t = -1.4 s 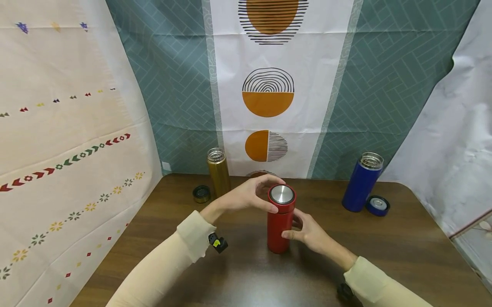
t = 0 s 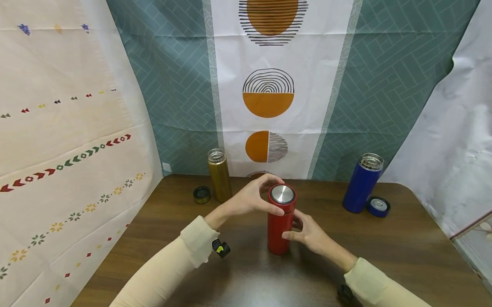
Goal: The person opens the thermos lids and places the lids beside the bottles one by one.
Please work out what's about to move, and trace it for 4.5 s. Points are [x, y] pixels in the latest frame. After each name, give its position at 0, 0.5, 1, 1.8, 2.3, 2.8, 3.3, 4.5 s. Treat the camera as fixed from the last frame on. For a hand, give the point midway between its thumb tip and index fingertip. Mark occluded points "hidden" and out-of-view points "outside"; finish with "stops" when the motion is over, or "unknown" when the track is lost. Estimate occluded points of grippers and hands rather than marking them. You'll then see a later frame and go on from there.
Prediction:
red thermos bottle: [279, 230] [280, 229] [280, 229] [279, 229] [279, 229] [272, 218] [253, 206] [216, 199]
red thermos lid with silver top: [282, 197] [283, 196] [279, 186] [263, 179] [252, 183] [232, 180] [208, 183] [189, 203]
left hand: [281, 196] [282, 194] [281, 185] [264, 177] [251, 180] [227, 179] [203, 182] [185, 202]
right hand: [277, 222] [277, 221] [277, 221] [277, 222] [277, 221] [270, 211] [251, 199] [214, 193]

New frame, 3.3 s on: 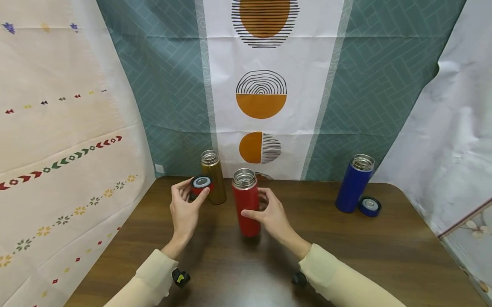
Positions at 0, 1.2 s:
red thermos bottle: [247, 207] [209, 201]
red thermos lid with silver top: [201, 185] [182, 206]
left hand: [196, 184] [178, 204]
right hand: [245, 200] [207, 194]

